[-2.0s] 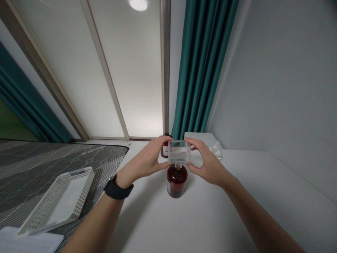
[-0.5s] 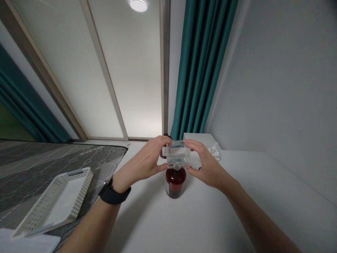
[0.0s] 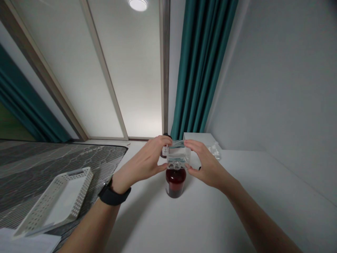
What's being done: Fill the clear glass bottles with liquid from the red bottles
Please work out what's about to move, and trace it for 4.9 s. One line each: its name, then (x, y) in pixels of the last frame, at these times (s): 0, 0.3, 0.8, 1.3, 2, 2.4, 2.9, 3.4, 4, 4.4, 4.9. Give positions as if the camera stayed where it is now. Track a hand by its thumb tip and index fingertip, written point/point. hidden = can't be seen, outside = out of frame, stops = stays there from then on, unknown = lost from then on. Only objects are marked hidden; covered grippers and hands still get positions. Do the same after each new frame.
clear glass bottle: (177, 154) (177, 155) (177, 156) (177, 156) (176, 151) (165, 148) (152, 170) (165, 182) (178, 192) (173, 194) (173, 193)
red bottle with white label: (176, 181) (176, 181) (176, 181) (176, 181) (176, 181) (176, 181) (179, 176) (183, 163) stops
translucent pump top with tube: hidden hidden hidden hidden hidden (209, 175) (209, 175) (209, 175) (209, 175) (212, 173) (215, 169)
left hand: (171, 162)/(175, 146) (171, 162)/(175, 147) (170, 162)/(175, 148) (170, 162)/(176, 150) (171, 162)/(173, 140) (163, 156)/(162, 143) (147, 170)/(148, 161) (158, 182)/(160, 172) (167, 195)/(171, 181) (167, 205)/(171, 182) (166, 203)/(171, 181)
right hand: (188, 163)/(182, 144) (189, 163)/(183, 145) (189, 163)/(183, 145) (189, 163)/(183, 147) (187, 160)/(187, 138) (182, 184)/(186, 160) (177, 183)/(183, 156) (183, 166)/(192, 145) (181, 202)/(182, 168) (196, 181)/(192, 167) (206, 171)/(210, 167)

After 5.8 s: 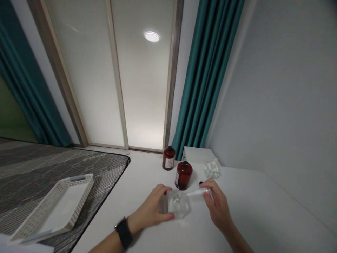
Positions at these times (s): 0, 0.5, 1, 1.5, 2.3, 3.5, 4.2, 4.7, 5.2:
clear glass bottle: (176, 204) (178, 205) (176, 206) (177, 208) (180, 209) stops
translucent pump top with tube: (203, 192) (185, 200) (180, 198) (181, 200) (184, 201) stops
left hand: (171, 217)/(173, 192) (177, 223)/(178, 193) (176, 220)/(178, 193) (173, 220)/(176, 199) (173, 219)/(180, 198) (174, 215)/(178, 196) stops
right hand: (204, 189)/(200, 188) (189, 199)/(184, 191) (181, 202)/(175, 189) (180, 203)/(173, 193) (182, 205)/(176, 193) (182, 207)/(185, 180) (182, 207)/(184, 182) (185, 210)/(182, 185) (183, 203)/(182, 183)

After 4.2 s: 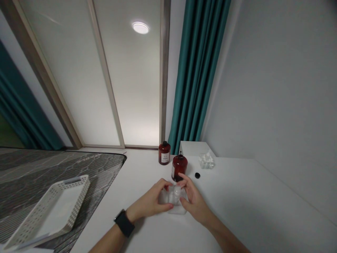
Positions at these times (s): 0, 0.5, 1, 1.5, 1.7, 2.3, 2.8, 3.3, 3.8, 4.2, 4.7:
clear glass bottle: (174, 198) (174, 198) (174, 199) (174, 199) (173, 199) (159, 181) (154, 170) stops
red bottle with white label: (179, 168) (179, 168) (179, 168) (179, 168) (179, 168) (179, 168) (179, 168) (179, 168) (178, 174) (173, 185) (170, 193)
translucent pump top with tube: (177, 190) (177, 191) (177, 191) (177, 191) (177, 191) (158, 174) (153, 163) stops
left hand: (171, 207)/(174, 189) (171, 206)/(174, 188) (171, 206)/(174, 188) (171, 207)/(173, 189) (171, 207)/(173, 189) (154, 184)/(155, 173) (166, 195)/(173, 189) (164, 195)/(168, 184) (166, 189)/(163, 171) (178, 195)/(165, 168) (176, 199)/(170, 175)
right hand: (179, 198)/(179, 175) (182, 200)/(177, 177) (179, 194)/(177, 175) (178, 195)/(177, 176) (178, 194)/(178, 174) (191, 183)/(188, 171) (192, 179)/(190, 168) (183, 168)/(188, 156) (176, 172)/(183, 154) (174, 191)/(176, 166) (199, 175)/(195, 165)

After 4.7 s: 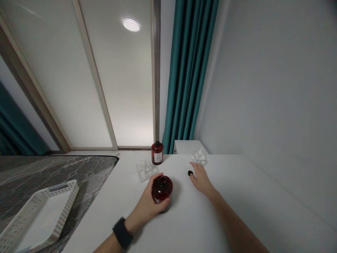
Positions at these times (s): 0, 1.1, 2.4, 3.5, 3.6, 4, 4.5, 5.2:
small black bottle cap: (190, 173) (169, 174) (164, 181) stops
left hand: (169, 198)/(163, 175) (164, 194)/(162, 178) (164, 195)/(162, 179) (163, 196)/(162, 178) (164, 195)/(162, 178) (164, 193)/(161, 176) (167, 182)/(165, 182) (166, 184)/(161, 185)
right hand: (191, 173)/(187, 163) (170, 175)/(170, 175) (167, 182)/(165, 182) (174, 179)/(170, 174) (175, 180)/(170, 174) (174, 182)/(171, 174) (172, 187)/(169, 172) (169, 194)/(166, 174)

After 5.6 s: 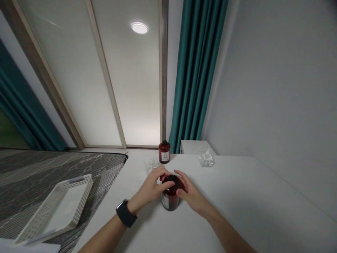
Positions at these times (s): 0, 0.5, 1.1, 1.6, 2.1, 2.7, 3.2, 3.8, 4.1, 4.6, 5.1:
clear glass bottle: (153, 167) (153, 167) (153, 167) (153, 167) (153, 167) (153, 167) (153, 167) (153, 167) (153, 167) (153, 172) (134, 169)
red bottle with white label: (172, 193) (171, 190) (142, 191) (131, 160) (134, 157) (134, 149) stops
small black bottle cap: (173, 179) (171, 177) (141, 178) (129, 150) (132, 147) (133, 140) stops
translucent pump top with tube: (153, 162) (153, 162) (153, 162) (153, 162) (153, 162) (153, 162) (153, 162) (153, 162) (153, 162) (151, 165) (131, 161)
left hand: (173, 181)/(172, 181) (170, 194)/(168, 172) (145, 192)/(144, 174) (134, 157)/(132, 149) (138, 169)/(131, 158) (137, 160)/(133, 154) (137, 159)/(134, 153) (127, 155)/(124, 152) (148, 168)/(144, 156) (150, 176)/(149, 163) (129, 173)/(130, 160)
right hand: (177, 190)/(173, 171) (178, 184)/(177, 171) (169, 194)/(166, 185) (167, 196)/(164, 189) (167, 198)/(164, 191) (168, 200)/(164, 193) (168, 201)/(164, 193) (169, 202)/(164, 192) (169, 198)/(164, 189) (161, 175)/(157, 165) (152, 181)/(145, 176)

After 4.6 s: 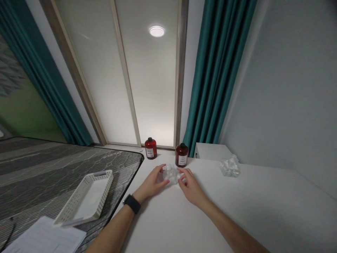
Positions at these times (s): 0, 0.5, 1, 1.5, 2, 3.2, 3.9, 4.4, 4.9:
clear glass bottle: (171, 175) (152, 170) (150, 167) stops
red bottle with white label: (181, 155) (181, 155) (181, 155) (181, 155) (179, 166) (178, 179) (173, 175) stops
clear glass bottle: (230, 167) (230, 167) (230, 167) (230, 167) (230, 167) (233, 163) (208, 171) (200, 194) (199, 200)
translucent pump top with tube: (169, 167) (148, 161) stops
left hand: (168, 180)/(166, 165) (147, 173)/(148, 160) (163, 178)/(168, 172) (168, 181)/(174, 177) (172, 179)/(167, 161) (180, 185)/(175, 166) (176, 179)/(170, 162) (195, 197)/(195, 179) (205, 200)/(206, 193)
right hand: (180, 180)/(176, 169) (170, 185)/(163, 178) (181, 172)/(178, 167) (180, 154)/(190, 144) (175, 166)/(182, 151) (226, 161)/(243, 155) (206, 173)/(213, 165) (200, 205)/(207, 173) (199, 215)/(204, 177)

